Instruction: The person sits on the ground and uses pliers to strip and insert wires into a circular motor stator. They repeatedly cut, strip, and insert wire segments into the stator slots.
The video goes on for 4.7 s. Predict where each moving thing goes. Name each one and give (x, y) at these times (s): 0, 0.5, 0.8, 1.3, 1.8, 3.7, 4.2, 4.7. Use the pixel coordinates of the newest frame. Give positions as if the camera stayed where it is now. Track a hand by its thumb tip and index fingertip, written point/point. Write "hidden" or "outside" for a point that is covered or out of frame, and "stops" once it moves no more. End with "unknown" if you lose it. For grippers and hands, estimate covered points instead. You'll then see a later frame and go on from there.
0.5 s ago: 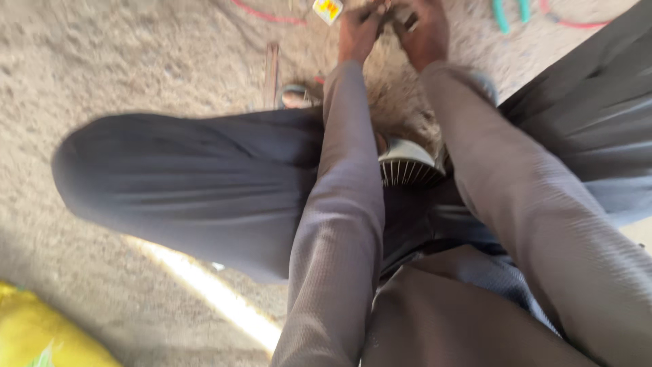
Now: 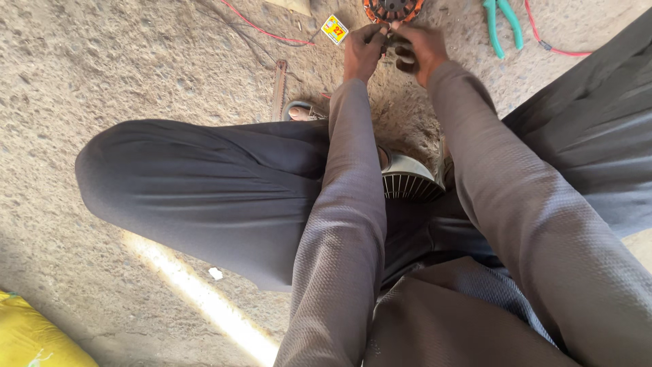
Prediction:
left hand: (389, 22)/(392, 20) (391, 21)/(396, 22) (390, 24)/(393, 19) (385, 27)/(392, 31) (388, 25)/(391, 34) (386, 31)/(392, 33) (384, 30)/(393, 23) (388, 22)/(390, 23)
right hand: (386, 10)/(389, 18) (389, 33)/(395, 22) (386, 29)/(393, 22) (381, 36)/(396, 25) (383, 26)/(394, 26) unknown

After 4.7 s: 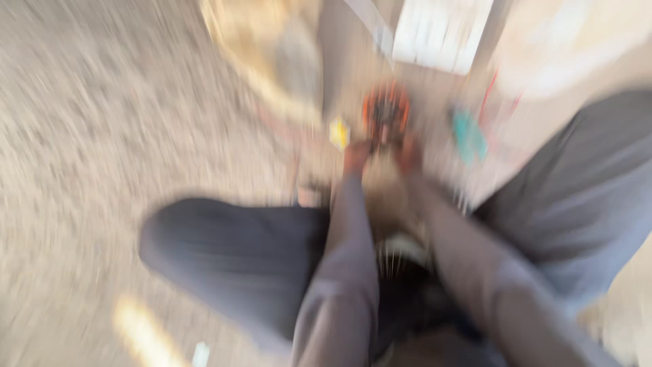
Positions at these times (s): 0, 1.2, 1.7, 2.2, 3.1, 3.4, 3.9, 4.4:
short red lead wire: hidden hidden (368, 167) (369, 171) (338, 187) (338, 186) (368, 173) hidden
right hand: (382, 126)/(384, 122) (380, 124)/(382, 129) (376, 135)/(380, 127) (389, 120)/(389, 122) (381, 128)/(384, 131) (382, 123)/(382, 128) (380, 134)/(382, 133) (382, 128)/(381, 137)

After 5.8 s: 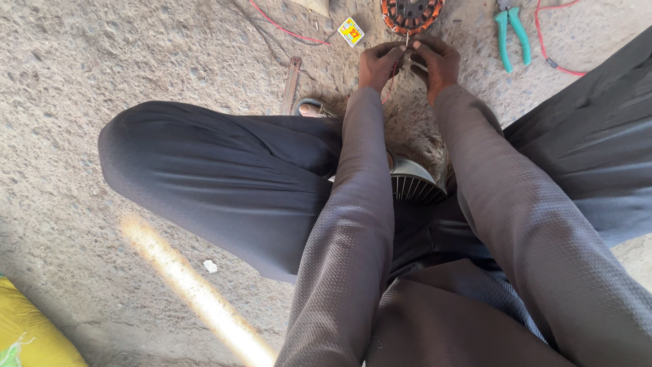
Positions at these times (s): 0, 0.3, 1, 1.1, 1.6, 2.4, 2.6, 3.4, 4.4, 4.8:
left hand: (405, 43)/(407, 41) (410, 39)/(407, 44) (413, 29)/(409, 44) (418, 25)/(410, 44) (412, 12)/(417, 22) (410, 12)/(413, 17) (416, 12)/(419, 13) (415, 9)/(416, 21) (425, 7)/(417, 29) outside/(416, 28)
right hand: (412, 38)/(414, 31) (409, 32)/(414, 29) (401, 31)/(402, 26) (398, 19)/(406, 14) (403, 20)/(403, 21) (404, 15)/(406, 14) (407, 11)/(407, 13) (406, 12)/(407, 17) (410, 14)/(413, 14) (412, 0)/(408, 5)

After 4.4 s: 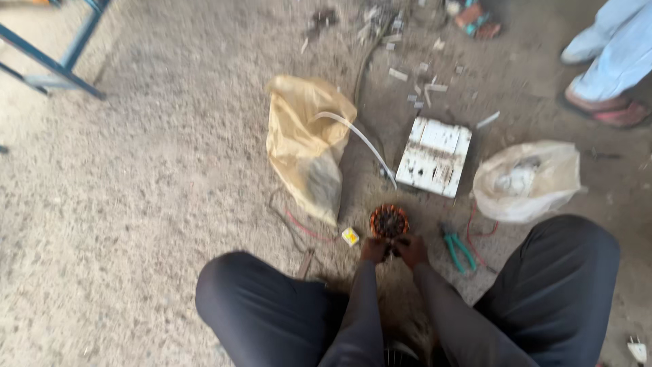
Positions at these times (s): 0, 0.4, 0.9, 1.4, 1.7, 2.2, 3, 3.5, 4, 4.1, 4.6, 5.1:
circular motor stator with copper coils: (388, 222) (388, 222) (388, 222) (388, 222) (388, 222) (388, 222) (388, 222) (388, 222) (388, 222) (388, 222) (388, 222) (385, 241)
short red lead wire: (307, 231) (307, 231) (307, 231) (307, 231) (307, 231) (307, 231) (307, 231) (307, 231) (307, 231) (307, 231) (307, 231) (330, 244)
left hand: (397, 232)/(394, 244) (396, 225)/(393, 243) (389, 236)/(389, 247) (388, 244)/(390, 250) (388, 246)/(390, 251) (383, 245)/(385, 250) (384, 252)/(388, 259) (383, 252)/(389, 262) (383, 253)/(389, 264) (383, 253)/(389, 264) (385, 259)/(385, 272) (326, 248)/(327, 237)
right hand: (387, 234)/(389, 234) (387, 227)/(386, 229) (385, 247)/(386, 238) (388, 240)/(384, 244) (392, 238)/(386, 247) (389, 246)/(390, 244) (390, 242)/(386, 251) (391, 254)/(384, 251) (386, 252)/(384, 250) (387, 251)/(384, 250) (385, 248)/(384, 250) (371, 246)/(380, 243)

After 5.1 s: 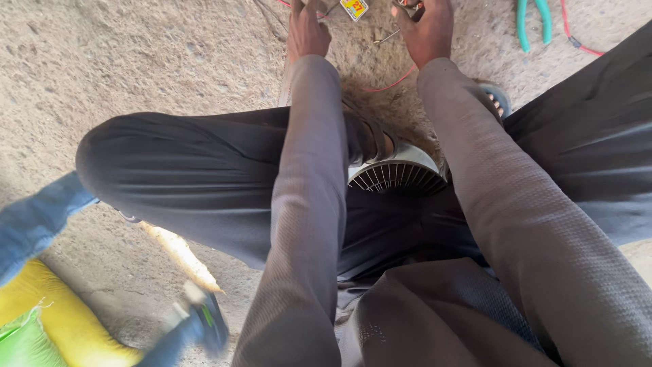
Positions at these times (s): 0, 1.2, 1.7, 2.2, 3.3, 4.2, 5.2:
circular motor stator with copper coils: (410, 5) hidden hidden (402, 5) outside outside outside
short red lead wire: (318, 12) (338, 24) (344, 30) (343, 31) (345, 39) (347, 41) (341, 39)
left hand: (320, 17)/outside outside outside/(406, 6) outside/(410, 9) (408, 1)/(412, 6) outside/(414, 7) outside/(407, 8)

